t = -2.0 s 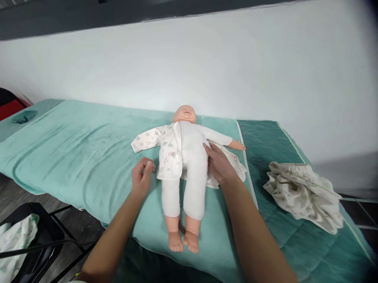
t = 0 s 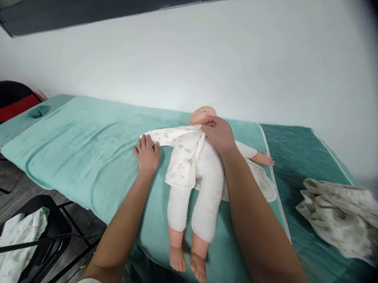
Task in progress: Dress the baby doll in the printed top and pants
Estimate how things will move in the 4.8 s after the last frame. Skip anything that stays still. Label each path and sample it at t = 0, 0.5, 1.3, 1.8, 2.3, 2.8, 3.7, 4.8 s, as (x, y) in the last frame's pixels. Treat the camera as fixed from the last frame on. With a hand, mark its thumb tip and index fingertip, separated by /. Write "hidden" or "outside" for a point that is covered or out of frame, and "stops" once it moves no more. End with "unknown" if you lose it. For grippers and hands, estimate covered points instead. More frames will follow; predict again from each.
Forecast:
baby doll: (199, 167) (199, 167) (199, 167) (199, 167) (199, 167) (199, 167) (199, 167) (192, 161)
printed baby top: (184, 156) (187, 156) (187, 156) (187, 156) (186, 153) (186, 152) (209, 163) (221, 158)
left hand: (157, 144)/(150, 136) (165, 155)/(165, 158) (168, 182)/(171, 180) (168, 188)/(171, 186) (162, 178)/(164, 172) (170, 171)/(171, 166) (227, 150)/(232, 145) (229, 141)/(238, 138)
right hand: (203, 129)/(201, 126) (204, 129)/(201, 125) (195, 135)/(194, 127) (204, 133)/(203, 128) (236, 146)/(235, 139) (235, 162)/(241, 158) (256, 155)/(254, 161) (307, 145)/(270, 147)

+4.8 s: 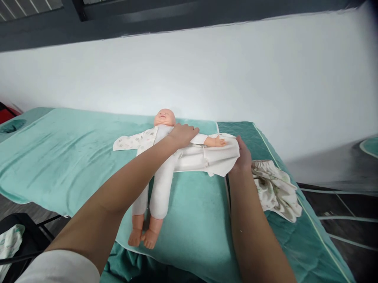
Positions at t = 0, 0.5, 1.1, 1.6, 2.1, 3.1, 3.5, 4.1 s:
printed baby top: (186, 153) (188, 153) (181, 148) (172, 147) (169, 146) (166, 149) stops
right hand: (235, 135)/(215, 139) (249, 126)/(228, 132) (179, 162)/(180, 141) (168, 171)/(168, 152) (174, 164)/(172, 164) (220, 149)/(223, 151) (220, 149)/(223, 146) (220, 149)/(223, 143)

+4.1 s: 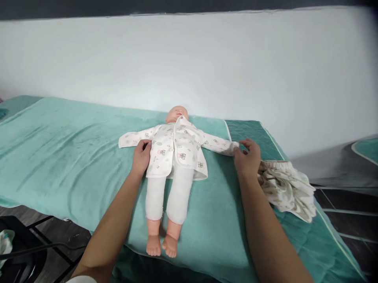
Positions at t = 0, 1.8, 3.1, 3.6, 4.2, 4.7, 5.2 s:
left hand: (151, 143)/(153, 144) (152, 143)/(154, 145) (151, 147)/(154, 148) (150, 178)/(152, 170) (145, 172)/(145, 175) (146, 175)/(147, 174) (144, 172)/(148, 173)
right hand: (234, 148)/(236, 142) (193, 167)/(191, 161) (200, 178)/(201, 180) (198, 177)/(201, 175) (203, 176)/(205, 171) (204, 182)/(201, 163) (197, 186)/(190, 179)

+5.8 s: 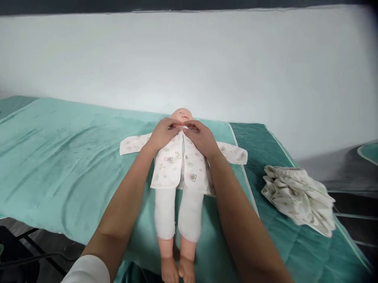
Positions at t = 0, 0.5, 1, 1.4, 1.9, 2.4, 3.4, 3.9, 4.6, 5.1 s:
left hand: (178, 128)/(181, 127) (182, 130)/(182, 130) (178, 126)/(180, 123) (181, 132)/(184, 135) (172, 145)/(175, 144) (144, 150)/(151, 136) (118, 146)/(120, 136) (120, 146)/(123, 136) (140, 155)/(142, 150) (161, 153)/(168, 156)
right hand: (186, 131)/(185, 126) (187, 127)/(188, 128) (188, 125)/(187, 125) (190, 133)/(185, 128) (192, 159)/(188, 146) (212, 153)/(212, 144) (236, 162)/(238, 156) (239, 161)/(245, 154) (229, 160)/(223, 160) (204, 159)/(200, 160)

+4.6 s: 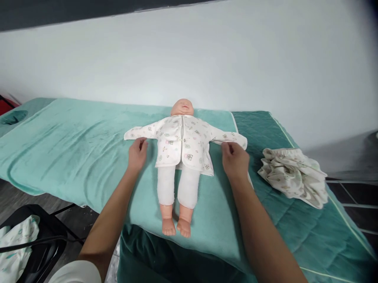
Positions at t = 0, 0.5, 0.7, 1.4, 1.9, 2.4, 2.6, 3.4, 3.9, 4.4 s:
baby doll: (180, 149) (181, 147) (183, 145) (188, 136) stops
printed baby top: (182, 141) (183, 141) (185, 137) (191, 130) stops
left hand: (145, 142)/(147, 139) (163, 138)/(169, 141) (167, 134)/(174, 136) (172, 124)/(178, 128) (171, 133)/(170, 133) (161, 144)/(161, 141) (161, 155)/(161, 144) (161, 155)/(162, 146) (165, 152)/(168, 147) (172, 147)/(172, 146)
right hand: (225, 143)/(222, 144) (202, 142)/(199, 144) (202, 138)/(201, 137) (211, 129)/(206, 131) (216, 132)/(213, 131) (210, 158)/(218, 147) (210, 166)/(215, 153) (215, 159)/(218, 157) (208, 160)/(202, 149) (204, 155)/(201, 150)

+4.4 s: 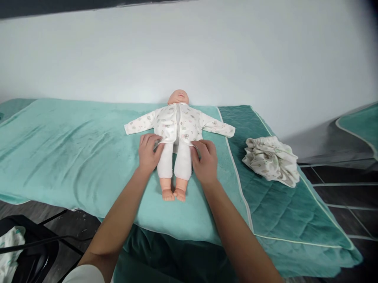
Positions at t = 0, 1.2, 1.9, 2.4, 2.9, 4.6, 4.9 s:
printed baby pants: (271, 160) (271, 160) (271, 160) (271, 160) (267, 166) (151, 243) (134, 212)
left hand: (163, 143)/(163, 141) (153, 132)/(149, 128) (157, 135)/(157, 129) (152, 138)/(155, 132) (160, 165)/(168, 164) (168, 243)/(157, 216) (115, 148)/(138, 146)
right hand: (194, 148)/(190, 143) (203, 139)/(206, 138) (200, 145)/(201, 139) (217, 147)/(218, 142) (248, 157)/(264, 159) unknown

